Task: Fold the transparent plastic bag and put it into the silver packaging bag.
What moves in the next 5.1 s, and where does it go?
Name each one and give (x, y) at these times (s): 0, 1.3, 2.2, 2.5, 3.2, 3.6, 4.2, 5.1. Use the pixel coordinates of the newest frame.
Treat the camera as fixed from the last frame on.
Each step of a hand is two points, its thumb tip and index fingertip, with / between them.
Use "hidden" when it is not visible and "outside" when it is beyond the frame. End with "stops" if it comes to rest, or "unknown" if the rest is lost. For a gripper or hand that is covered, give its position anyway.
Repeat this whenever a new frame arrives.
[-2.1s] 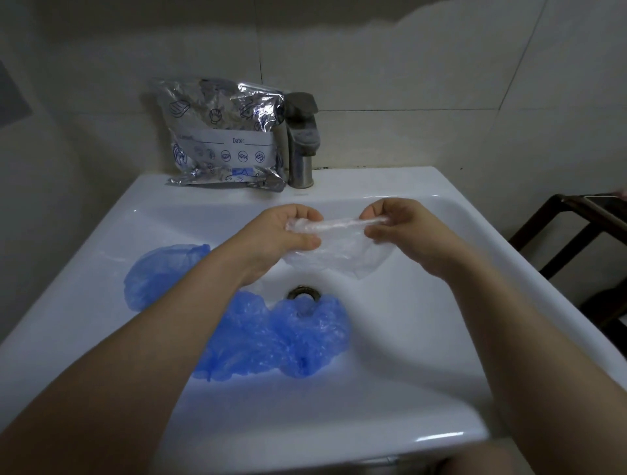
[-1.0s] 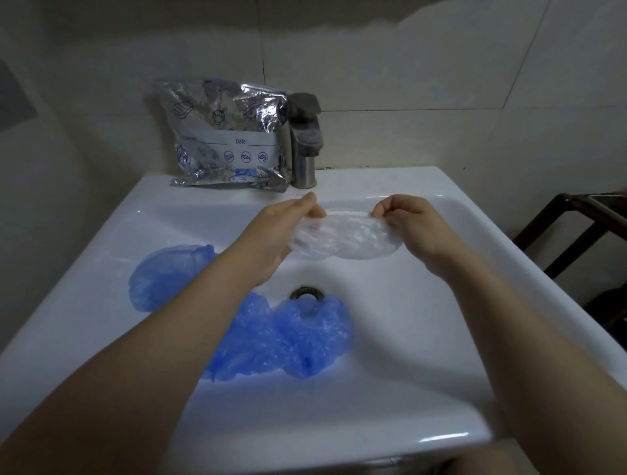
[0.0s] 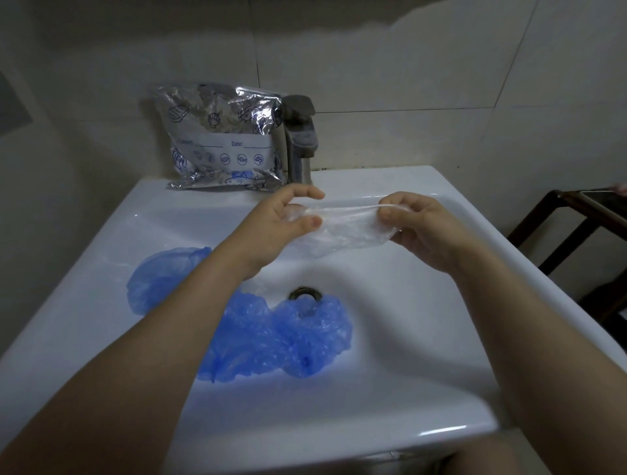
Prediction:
transparent plastic bag: (343, 228) (337, 224) (335, 238) (335, 229) (334, 235) (334, 240) (312, 244) (302, 186)
left hand: (321, 217)/(326, 200) (315, 222)/(318, 216) (332, 222)/(311, 233) (324, 248)/(323, 229) (318, 228)/(330, 223) (307, 239)/(326, 251) (297, 250)/(294, 254) (335, 201)/(346, 214)
right hand: (379, 213)/(382, 213) (358, 217)/(363, 220) (347, 234)/(349, 231) (354, 227)/(357, 224) (361, 226)/(364, 224) (362, 228)/(356, 232) (349, 252)/(354, 258) (335, 216)/(332, 232)

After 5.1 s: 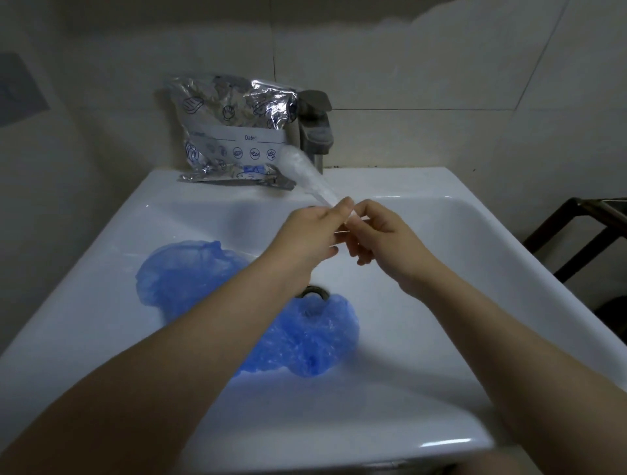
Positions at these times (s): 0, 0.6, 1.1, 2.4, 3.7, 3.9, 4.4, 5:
transparent plastic bag: (315, 183) (316, 191) (322, 196) (342, 212) (365, 245) (371, 227) (339, 204) (334, 202)
left hand: (348, 200)/(359, 214) (319, 197)/(334, 202) (336, 214)/(345, 218) (352, 236)/(361, 233) (351, 251)/(371, 237) (354, 242)/(374, 223) (340, 234)/(351, 208) (334, 212)/(345, 210)
right hand: (347, 215)/(344, 231) (345, 250)/(337, 232) (341, 231)/(352, 242) (342, 234)/(356, 233) (372, 241)/(380, 248) (376, 217)/(384, 215) (360, 211)/(365, 188) (340, 232)/(335, 224)

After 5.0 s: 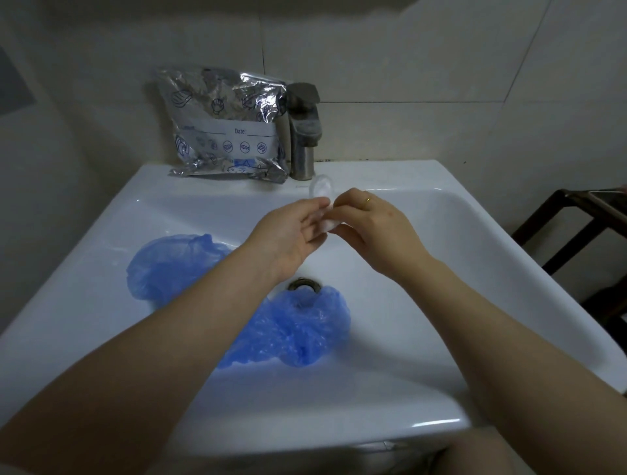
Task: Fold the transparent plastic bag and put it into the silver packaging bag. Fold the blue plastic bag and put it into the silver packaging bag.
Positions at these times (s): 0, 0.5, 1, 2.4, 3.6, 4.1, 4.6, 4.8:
transparent plastic bag: (322, 194) (332, 207) (331, 204) (341, 208) (242, 27) hidden hidden hidden
silver packaging bag: (226, 125) (226, 125) (226, 125) (226, 125) (232, 124) (229, 134) (224, 126) (207, 119)
left hand: (323, 204)/(334, 201) (328, 221)/(328, 214) (337, 213)/(342, 205) (347, 220)/(340, 201) (229, 77)/(229, 75) (229, 95)/(230, 94) (230, 109)/(235, 87) (266, 127)/(277, 131)
right hand: (329, 223)/(325, 216) (335, 216)/(342, 211) (335, 220)/(332, 203) (340, 211)/(332, 212) (249, 33)/(240, 15) (234, 89)/(240, 96) (277, 187)/(274, 193) (304, 279)/(312, 265)

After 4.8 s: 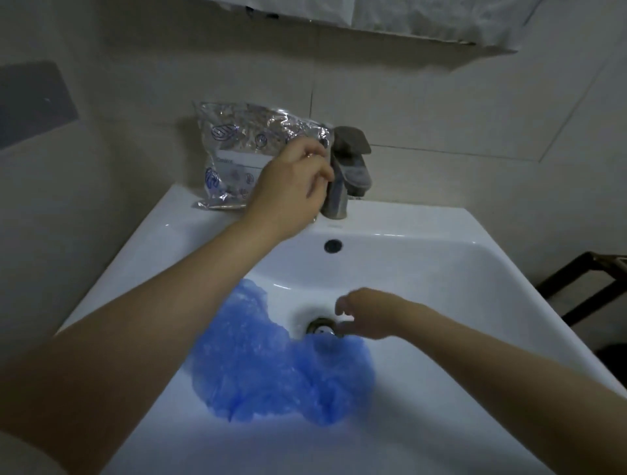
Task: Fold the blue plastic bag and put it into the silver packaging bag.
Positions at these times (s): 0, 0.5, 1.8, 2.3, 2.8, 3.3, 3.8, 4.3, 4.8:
silver packaging bag: (258, 160) (269, 167) stops
blue plastic bag: (333, 377) (354, 285) (341, 249) (329, 247) (353, 306) (352, 273) (363, 292) (370, 303) (355, 280)
left hand: (319, 176)/(327, 178) (372, 270)/(367, 230) (370, 312)/(369, 272) (348, 287)/(337, 219) (349, 272)/(347, 263) (310, 266)/(314, 258) (364, 307)/(342, 234) (381, 302)/(370, 273) (292, 250)/(305, 229)
right hand: (332, 326)/(337, 309) (359, 263)/(359, 270) (372, 301)/(354, 264) (346, 316)/(346, 299) (378, 311)/(360, 300) (401, 286)/(405, 291) (395, 269)/(391, 242) (385, 275)/(389, 276) (416, 275)/(416, 284)

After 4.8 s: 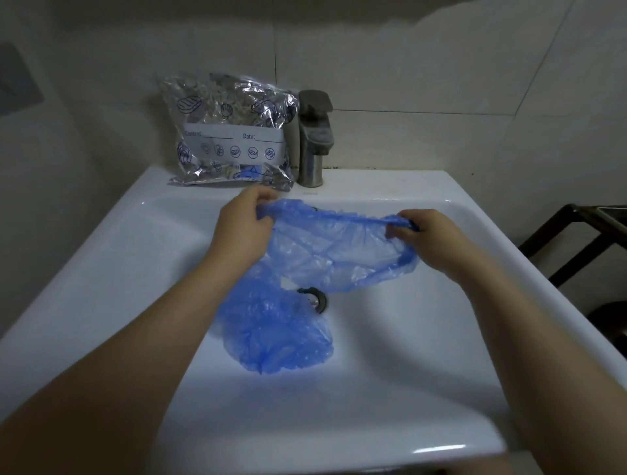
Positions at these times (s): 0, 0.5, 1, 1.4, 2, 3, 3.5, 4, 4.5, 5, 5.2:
blue plastic bag: (335, 246) (331, 231) (329, 221) (395, 204) (353, 187) (344, 186) (346, 177) (346, 180) (346, 179) (340, 259) (350, 276)
left hand: (262, 214)/(275, 193) (252, 200)/(262, 195) (258, 183)/(277, 185) (278, 203)/(290, 204) (330, 217)/(342, 219) (322, 232)/(328, 233) (305, 223)/(332, 218) (314, 224)/(322, 224) (304, 222)/(315, 211) (297, 205)/(299, 243) (325, 243)/(302, 245)
right hand: (387, 231)/(387, 239) (382, 200)/(373, 208) (399, 194)/(387, 195) (457, 173)/(448, 174) (308, 272)/(304, 244) (343, 239)/(338, 236) (363, 220)/(352, 221) (357, 219)/(353, 218) (367, 220)/(361, 210) (381, 213)/(368, 235) (376, 198)/(370, 247)

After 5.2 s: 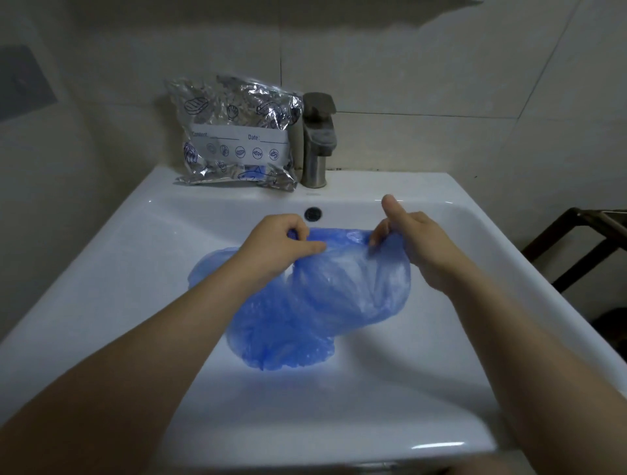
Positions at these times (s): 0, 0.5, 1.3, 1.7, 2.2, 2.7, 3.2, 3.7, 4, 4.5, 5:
blue plastic bag: (351, 275) (346, 255) (346, 254) (344, 260) (349, 253) (349, 253) (347, 257) (346, 253) (337, 259) (346, 253) (341, 248)
left hand: (326, 243)/(304, 244) (314, 226)/(323, 210) (310, 219)/(321, 205) (317, 240)/(321, 221) (316, 223)/(326, 209) (328, 231)/(333, 216) (317, 236)/(323, 235) (315, 232)/(324, 242) (326, 244)/(292, 238) (319, 252)/(330, 232) (308, 231)/(317, 220)
right hand: (378, 199)/(371, 247) (373, 214)/(364, 207) (388, 223)/(372, 225) (376, 233)/(370, 228) (385, 224)/(386, 229) (389, 225)/(375, 231) (377, 232)/(378, 237) (387, 233)/(375, 232) (355, 248)/(361, 242) (375, 241)/(377, 240) (378, 237)/(379, 239)

